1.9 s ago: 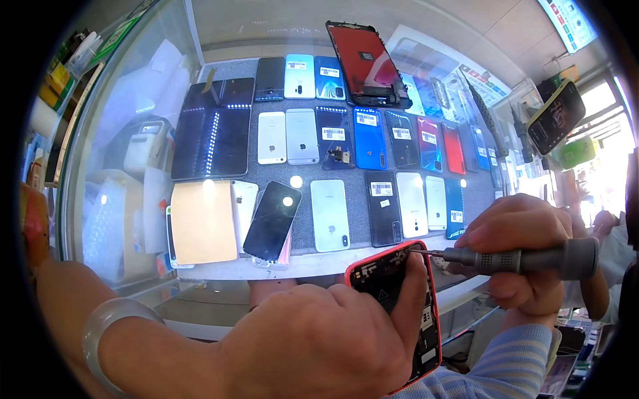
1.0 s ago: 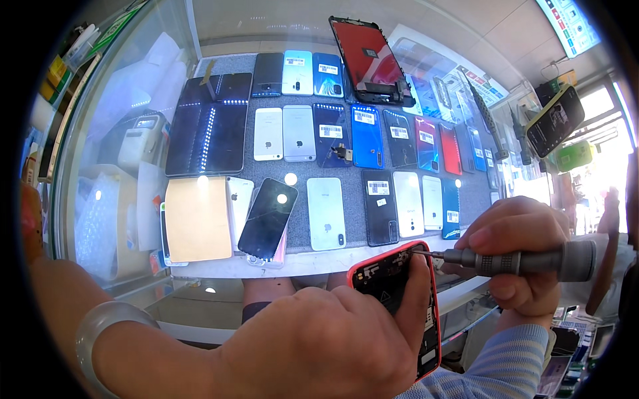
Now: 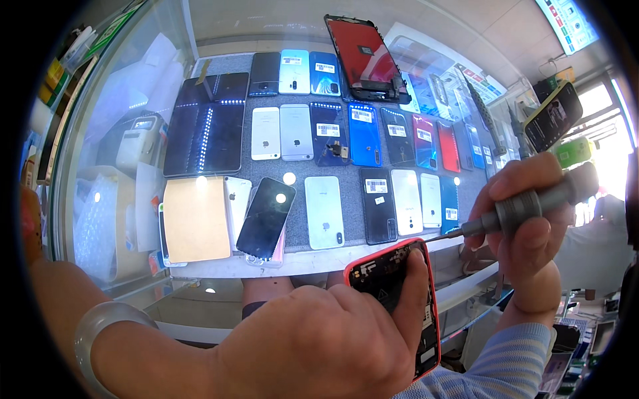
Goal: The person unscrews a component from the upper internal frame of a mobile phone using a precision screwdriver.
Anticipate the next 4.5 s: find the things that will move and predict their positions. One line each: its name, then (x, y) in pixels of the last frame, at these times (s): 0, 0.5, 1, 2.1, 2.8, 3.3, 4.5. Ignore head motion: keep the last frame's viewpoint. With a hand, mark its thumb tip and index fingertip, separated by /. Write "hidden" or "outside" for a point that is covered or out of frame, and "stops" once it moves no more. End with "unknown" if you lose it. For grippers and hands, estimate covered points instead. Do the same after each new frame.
gray precision screwdriver: (521, 209) (503, 207) (501, 205) (522, 235) (518, 240) (512, 250) (504, 261)
left hand: (346, 325)/(389, 275) (345, 316)/(398, 266) (345, 315)/(402, 265) (351, 319)/(406, 263) (344, 330)/(398, 265) (343, 320)/(396, 265) (343, 318)/(393, 263)
right hand: (534, 240)/(490, 174) (501, 230)/(474, 181) (482, 240)/(470, 192) (506, 303)/(499, 184) (419, 290)/(456, 226) (437, 302)/(452, 232) (446, 286)/(460, 217)

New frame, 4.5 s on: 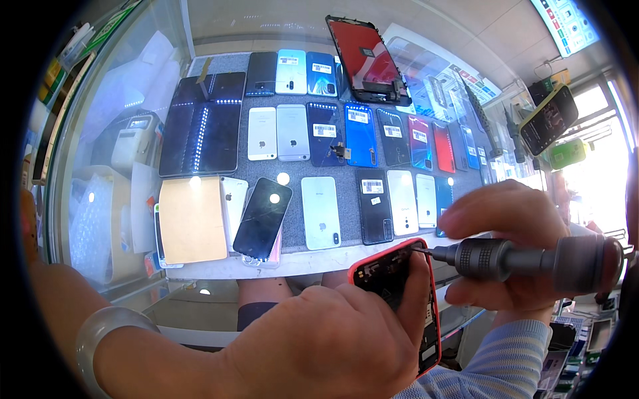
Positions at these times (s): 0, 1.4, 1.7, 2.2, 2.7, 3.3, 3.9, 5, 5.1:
gray precision screwdriver: (503, 259) (506, 229) (499, 271) (507, 241) (506, 231) (539, 197) (493, 116) (501, 144) (499, 145)
left hand: (344, 319)/(394, 263) (355, 349)/(412, 267) (358, 334)/(402, 257) (357, 363)/(407, 266) (338, 338)/(393, 265) (336, 357)/(393, 258) (368, 362)/(390, 250) (387, 235)/(402, 191) (391, 249)/(403, 200)
right hand: (446, 285)/(459, 217) (455, 288)/(550, 107) (450, 316)/(464, 208) (468, 321)/(514, 200) (502, 264)/(537, 144) (518, 233)/(614, 125) (476, 129)/(533, 71) (523, 148)/(533, 71) (525, 147)/(523, 68)

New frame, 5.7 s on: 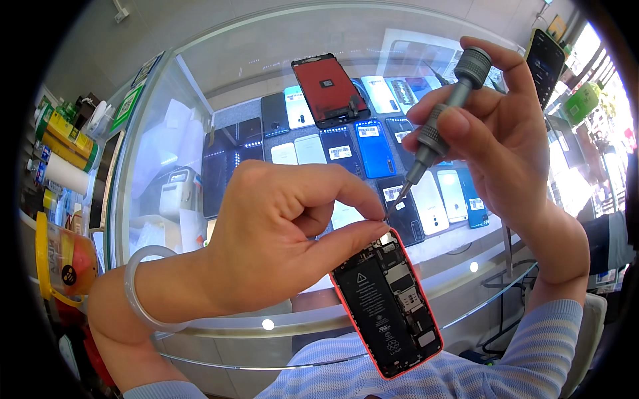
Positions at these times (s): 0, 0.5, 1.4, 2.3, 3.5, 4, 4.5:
gray precision screwdriver: (439, 128) (455, 136) (478, 160) (482, 161) (463, 196) (458, 201) (456, 199)
left hand: (367, 236)/(362, 216) (368, 237)/(362, 220) (370, 240)/(357, 218) (368, 245)/(359, 220) (361, 310)/(350, 261) (354, 327)/(332, 275) (353, 327)/(336, 272)
right hand: (455, 117)/(452, 36) (479, 164)/(501, 32) (473, 216)/(557, 34) (470, 217)/(557, 35) (433, 235)/(515, 80) (433, 237)/(513, 93) (435, 242)/(512, 94)

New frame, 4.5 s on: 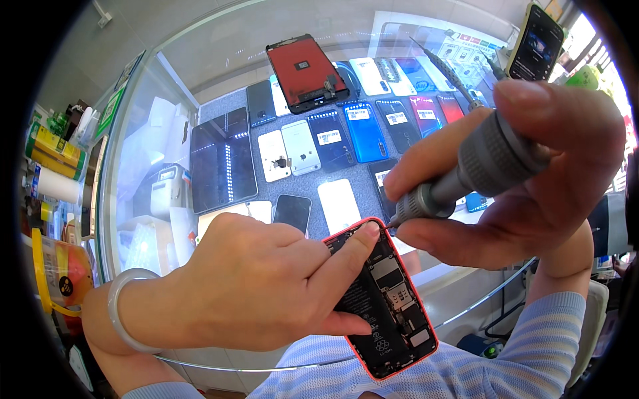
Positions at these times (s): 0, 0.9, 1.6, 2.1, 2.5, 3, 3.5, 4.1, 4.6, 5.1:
gray precision screwdriver: (446, 189) (429, 184) (419, 180) (443, 196) (426, 206) (435, 215) (441, 206) (414, 92) (400, 89) (414, 87)
left hand: (341, 326)/(318, 269) (347, 323)/(362, 232) (346, 312)/(361, 225) (346, 314)/(368, 227) (356, 314)/(356, 233) (350, 310)/(365, 242) (352, 314)/(368, 241) (348, 377)/(375, 308) (341, 239)/(342, 222) (325, 200)/(328, 168)
right hand: (426, 234)/(514, 44) (407, 230)/outside (378, 230)/outside (414, 218)/(496, 43) (408, 234)/(460, 83) (414, 237)/(480, 44) (413, 238)/(516, 65) (410, 111)/(448, 7) (397, 110)/(433, 11) (423, 90)/outside

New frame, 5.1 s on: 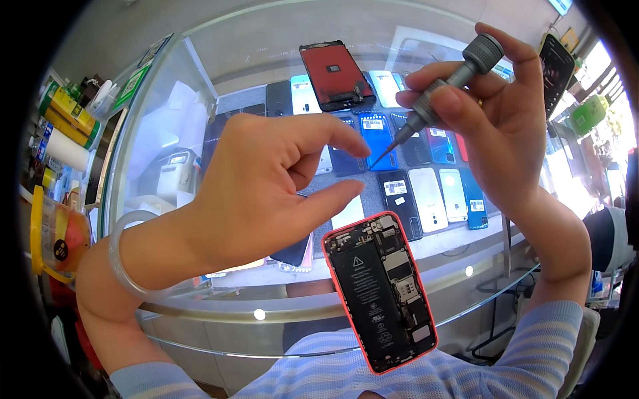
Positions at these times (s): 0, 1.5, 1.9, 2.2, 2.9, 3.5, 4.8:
gray precision screwdriver: (437, 100) (453, 119) (472, 123) (477, 124) (450, 191) (444, 201) (434, 210)
left hand: (346, 193)/(352, 164) (355, 201)/(348, 193) (361, 202)/(351, 193) (365, 206)/(354, 191) (359, 334)/(367, 252) (363, 348)/(361, 259) (368, 344)/(358, 271)
right hand: (445, 103)/(466, 24) (472, 120)/(496, 21) (484, 152)/(540, 18) (481, 165)/(548, 21) (432, 227)/(545, 48) (424, 242)/(493, 76) (420, 263)/(447, 110)

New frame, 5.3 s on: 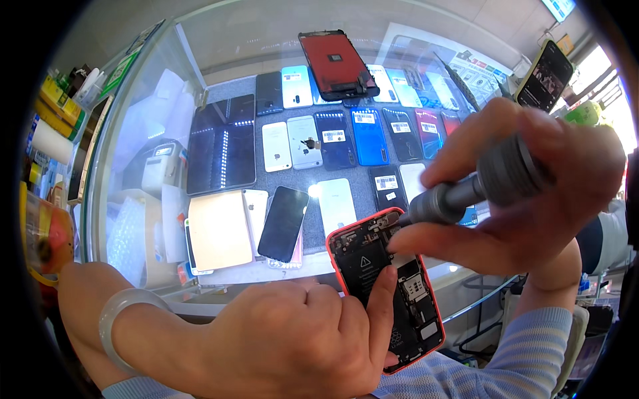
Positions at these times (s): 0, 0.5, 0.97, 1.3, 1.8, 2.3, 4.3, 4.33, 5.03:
gray precision screwdriver: (454, 198) (448, 182) (459, 203) (450, 198) (459, 193) (458, 191) (470, 146) (469, 147) (475, 170)
opened pink phone: (386, 288) (387, 288) (387, 289) (388, 288) (389, 288) (387, 289) (396, 298) stops
small black flex cable component: (312, 145) (312, 145) (312, 145) (312, 145) (312, 145) (312, 145) (392, 184) (392, 184) (389, 194)
left hand: (358, 350)/(378, 279) (345, 340)/(375, 275) (346, 348)/(375, 280) (348, 340)/(374, 276) (352, 339)/(374, 274) (362, 347)/(378, 278) (352, 190)/(372, 171) (354, 192)/(374, 172) (360, 217)/(358, 193)
right hand: (428, 249)/(520, 56) (416, 245)/(470, 23) (441, 254)/(532, 102) (430, 234)/(518, 74) (428, 234)/(508, 75) (427, 229)/(499, 90) (397, 197)/(400, 164) (395, 195)/(398, 165) (391, 197)/(399, 174)

